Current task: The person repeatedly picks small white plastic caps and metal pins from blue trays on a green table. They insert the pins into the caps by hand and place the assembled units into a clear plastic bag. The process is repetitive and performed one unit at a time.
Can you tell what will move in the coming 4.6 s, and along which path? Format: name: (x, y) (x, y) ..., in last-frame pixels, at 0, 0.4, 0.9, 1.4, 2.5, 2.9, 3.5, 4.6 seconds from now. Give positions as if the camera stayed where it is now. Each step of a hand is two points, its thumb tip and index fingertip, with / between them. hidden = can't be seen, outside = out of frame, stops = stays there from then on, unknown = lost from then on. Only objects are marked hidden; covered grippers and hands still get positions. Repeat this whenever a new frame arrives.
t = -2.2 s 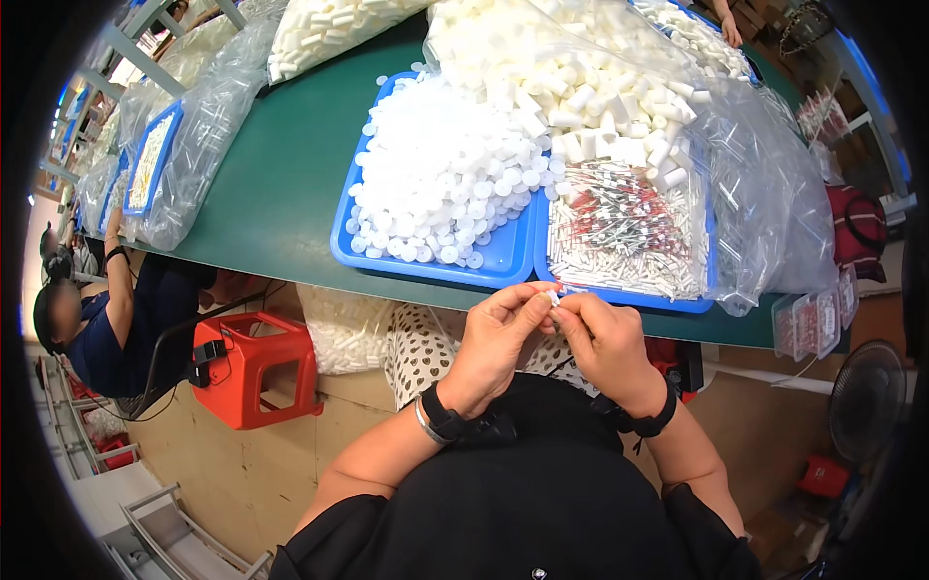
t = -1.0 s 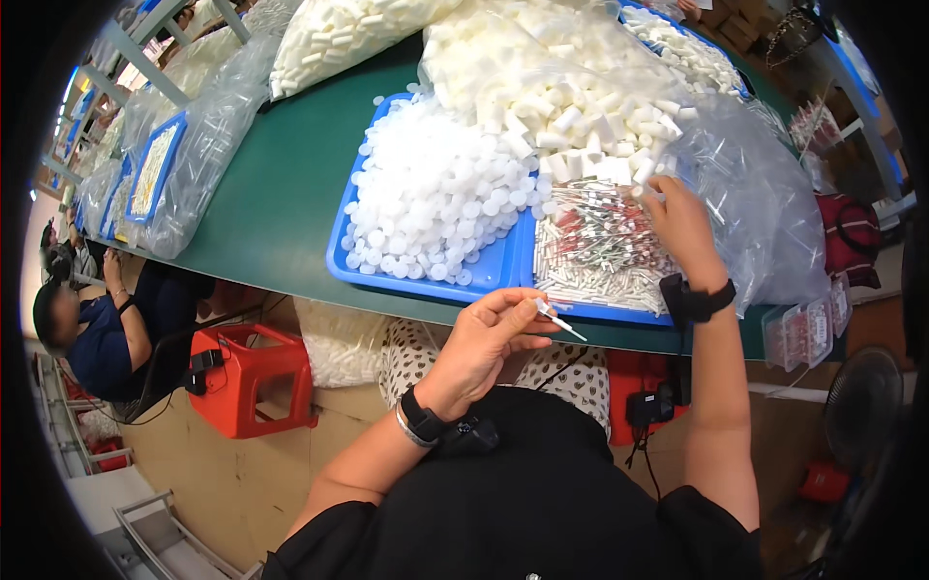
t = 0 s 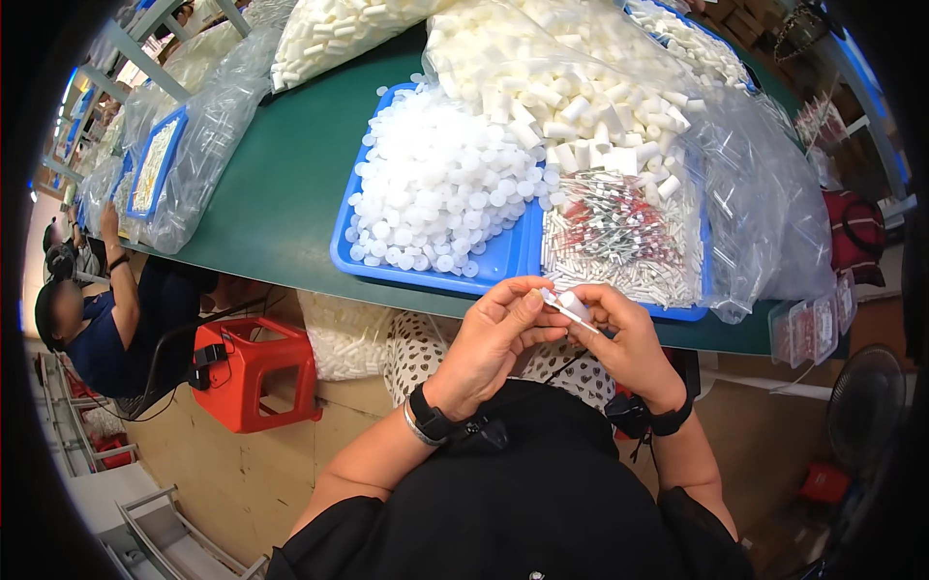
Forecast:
thin white pin with disc: (568, 312) (559, 337) (567, 344) (583, 350) (580, 314) (578, 314) hidden hidden
white cylindrical cap: (573, 304) (575, 315) (559, 338) (565, 326) (556, 305) (554, 307) (551, 307) (547, 328)
clear plastic tube: hidden hidden hidden hidden (642, 276) (596, 308) (581, 313) hidden
left hand: (532, 292)/(549, 284) (543, 303)/(554, 305) (548, 311)/(561, 313) (565, 327)/(569, 300) (543, 282)/(564, 294) (546, 288)/(557, 295) (551, 297)/(556, 295) (536, 302)/(572, 285)
right hand: (576, 320)/(570, 298) (588, 308)/(563, 305) (570, 339)/(565, 333) (610, 302)/(607, 297) (674, 274)/(656, 263) (594, 324)/(601, 299) (581, 328)/(584, 310) (543, 336)/(550, 316)

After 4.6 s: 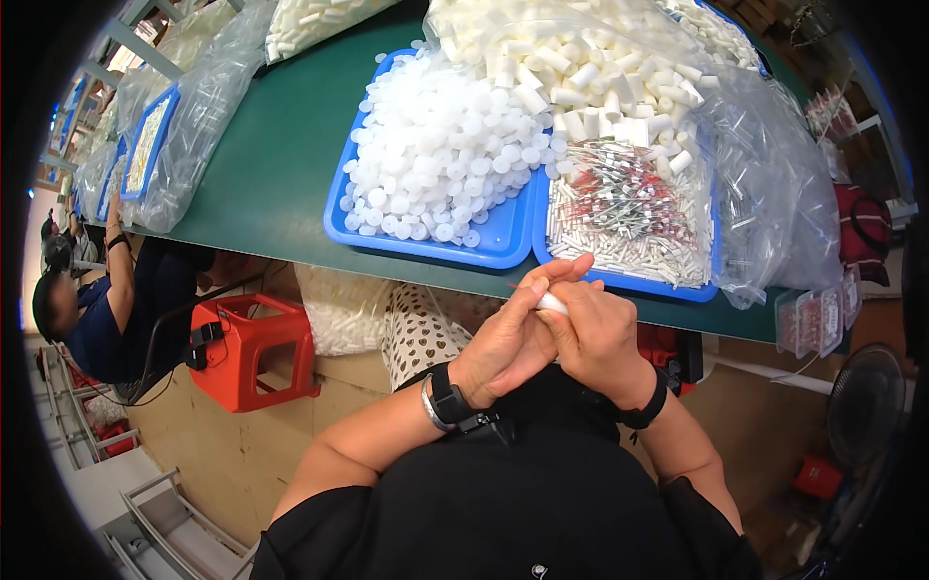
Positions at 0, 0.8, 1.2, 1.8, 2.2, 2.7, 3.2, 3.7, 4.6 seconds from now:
white cylindrical cap: (552, 303) (544, 296) (536, 318) (529, 326) (520, 333) (533, 335) (529, 336) (511, 329) hidden
left hand: (540, 274)/(578, 258) (515, 270)/(562, 254) (510, 284)/(567, 274) (513, 289)/(560, 284) (457, 297)/(492, 322) (501, 323)/(525, 322) (512, 323)/(527, 328) (458, 295)/(483, 301) (482, 214)/(483, 197)
right hand: (547, 312)/(555, 291) (537, 304)/(543, 295) (545, 297)/(519, 326) (515, 333)/(534, 318) (514, 344)/(527, 326) (536, 339)/(538, 323) (531, 343)/(534, 332) (520, 347)/(522, 314) (699, 259)/(698, 253)

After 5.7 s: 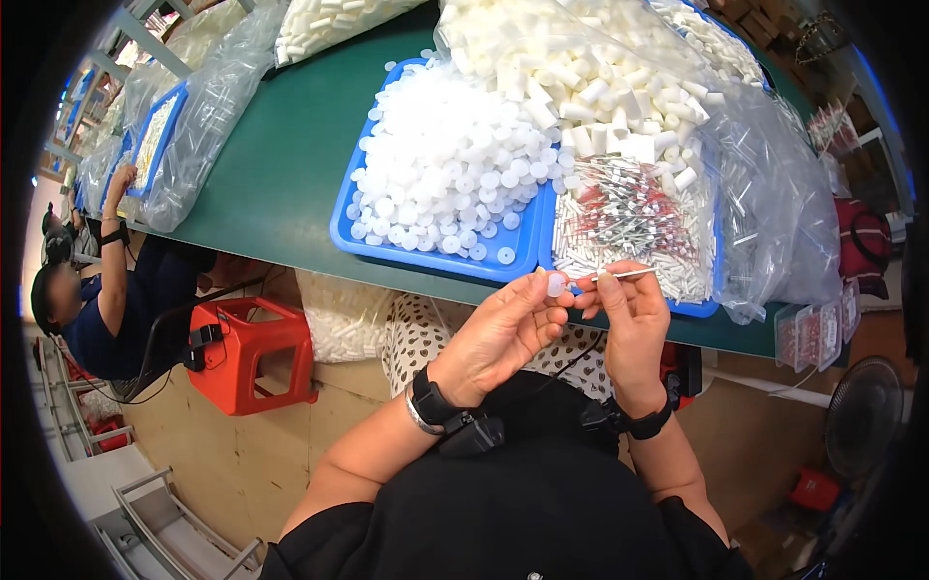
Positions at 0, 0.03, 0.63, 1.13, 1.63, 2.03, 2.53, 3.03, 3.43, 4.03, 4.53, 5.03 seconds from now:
translucent plastic disc: (556, 284) (556, 285) (565, 292) (563, 291) (541, 278) (535, 275) (535, 263) (545, 267) (563, 278) (549, 280) (579, 292) hidden
thin white pin with metal tip: (621, 274) (621, 276) (599, 312) (572, 295) (563, 303) (562, 287) (565, 274) (573, 279) (576, 285) (561, 302) (592, 320) (593, 319)
white cylindrical cap: hidden hidden hidden hidden hidden hidden hidden hidden hidden (690, 180) (607, 305) (582, 299)
left hand: (533, 271)/(560, 281) (534, 272)/(561, 280) (549, 284)/(567, 282) (552, 291)/(570, 289) (523, 271)/(541, 278) (521, 269)/(535, 266) (518, 257)/(535, 253) (535, 266)/(549, 258) (558, 280)/(567, 265) (536, 272)/(563, 270) (566, 283)/(590, 282) (563, 290)/(574, 271)
right hand: (603, 278)/(603, 269) (603, 280)/(603, 270) (586, 308)/(588, 295) (575, 304)/(578, 302) (595, 269)/(590, 264) (594, 266)/(592, 264) (603, 286)/(601, 279) (602, 291)/(603, 282) (592, 284)/(578, 292) (695, 194)/(695, 183) (603, 312)/(617, 303) (600, 301)/(603, 299)

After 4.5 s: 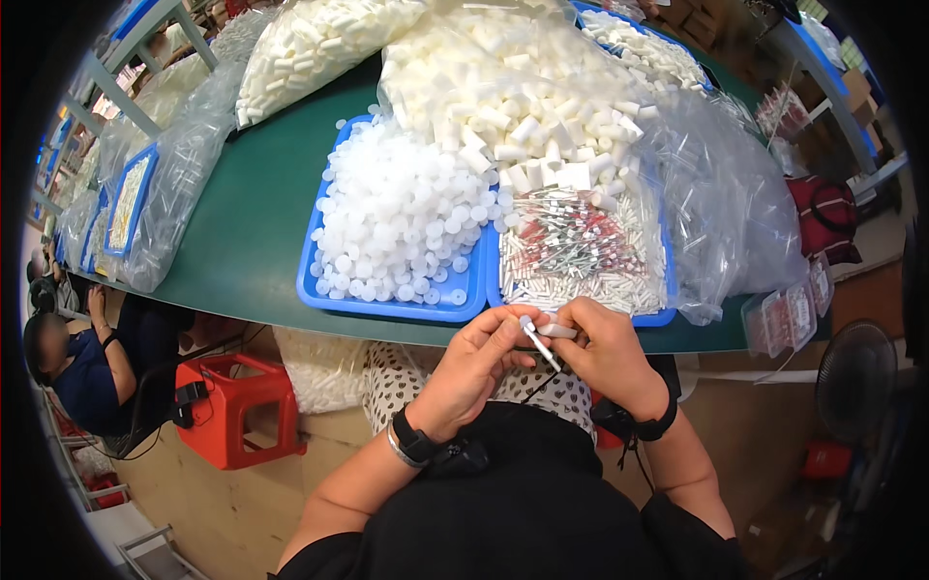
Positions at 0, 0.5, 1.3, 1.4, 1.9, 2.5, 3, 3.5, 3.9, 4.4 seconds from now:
white cylindrical cap: (557, 331) (532, 328) (521, 346) (519, 339) (508, 330) (513, 351) (522, 346) (503, 350) (504, 337) (500, 342)
clear plastic tube: hidden hidden (646, 198) (627, 234) (541, 332) hidden hidden hidden hidden hidden
left hand: (511, 316)/(537, 311) (512, 322)/(522, 303) (519, 336)/(532, 330) (511, 326)/(533, 329) (510, 330)/(518, 321) (532, 365)/(540, 314) (511, 336)/(527, 300) (489, 329)/(520, 303) (475, 317)/(517, 300) (464, 319)/(508, 301)
right hand: (555, 337)/(566, 327) (548, 328)/(552, 325) (645, 212)/(653, 196) (625, 254)/(628, 233) (540, 354)/(541, 325) (528, 359)/(517, 341) (515, 357)/(516, 331) (507, 359)/(505, 337) (499, 346)/(504, 325) (494, 348)/(497, 338)

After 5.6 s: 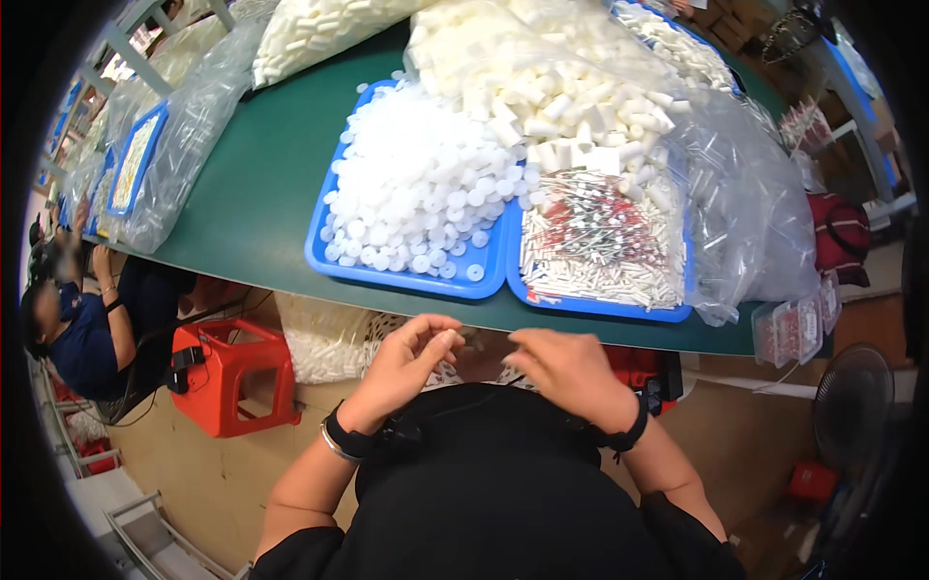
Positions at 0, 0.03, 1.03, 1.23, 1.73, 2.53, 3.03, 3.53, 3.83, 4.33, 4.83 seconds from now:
translucent plastic disc: hidden hidden (491, 259) (508, 274) (535, 308) (532, 302) (533, 303) (534, 309) (535, 311) (534, 306) (516, 296)
thin white pin with metal tip: hidden hidden hidden hidden (593, 280) (585, 287) (582, 302) (577, 314) (570, 313) (543, 308) (534, 317)
left hand: (453, 335)/(460, 328) (456, 328)/(462, 319) (489, 247)/(498, 249) (493, 263)/(515, 260) (517, 292)/(546, 292) (515, 294)/(535, 286) (520, 298)/(537, 288) (521, 298)/(540, 292) (522, 301)/(542, 294) (519, 304)/(543, 298) (503, 290)/(522, 288)
right hand: (517, 355)/(525, 334) (531, 342)/(538, 326) (610, 230)/(614, 225) (596, 221)/(600, 218) (580, 293)/(582, 286) (565, 299)/(571, 291) (562, 309)/(567, 300) (558, 319)/(563, 305) (552, 318)/(556, 309) (544, 315)/(541, 316) (571, 280)/(573, 280)

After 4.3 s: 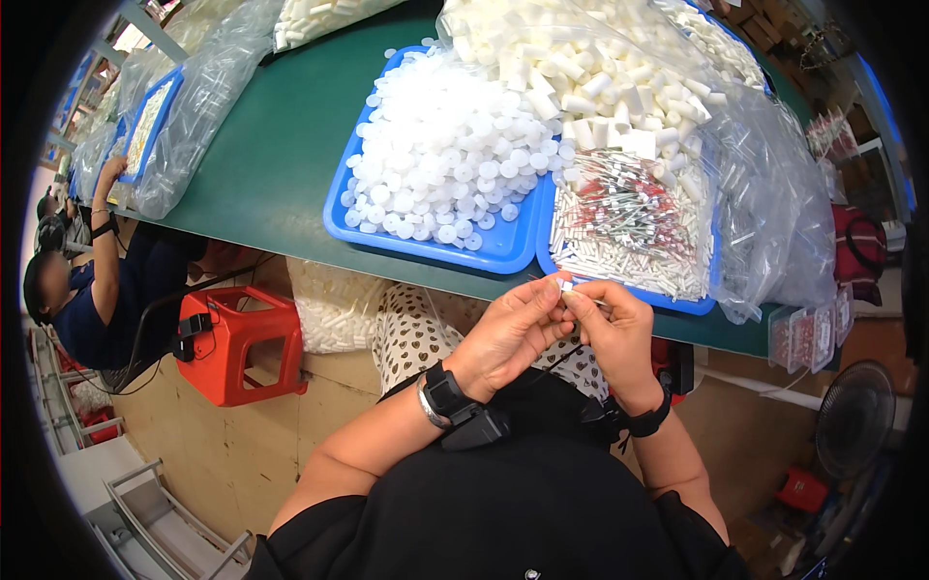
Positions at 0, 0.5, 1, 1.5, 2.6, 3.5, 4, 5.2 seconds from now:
translucent plastic disc: (562, 286) (544, 274) (542, 270) (539, 255) (557, 270) (545, 275) (553, 285) hidden
thin white pin with metal tip: (570, 289) (561, 297) (567, 287) (566, 269) (569, 280) (564, 287) (563, 312) (582, 352)
small white sleeve: hidden hidden hidden (597, 282) (576, 285) hidden hidden hidden
left hand: (548, 282)/(571, 278) (531, 267)/(550, 266) (528, 264)/(545, 256) (525, 250)/(542, 238) (540, 265)/(555, 253) (541, 274)/(558, 268) (543, 275)/(569, 273) (590, 316)/(597, 329)
right hand: (571, 296)/(568, 297) (600, 262)/(602, 262) (606, 252)/(609, 250) (596, 286)/(602, 284) (583, 290)/(585, 286) (659, 210)/(661, 210) (682, 220)/(678, 204) (583, 340)/(569, 317)

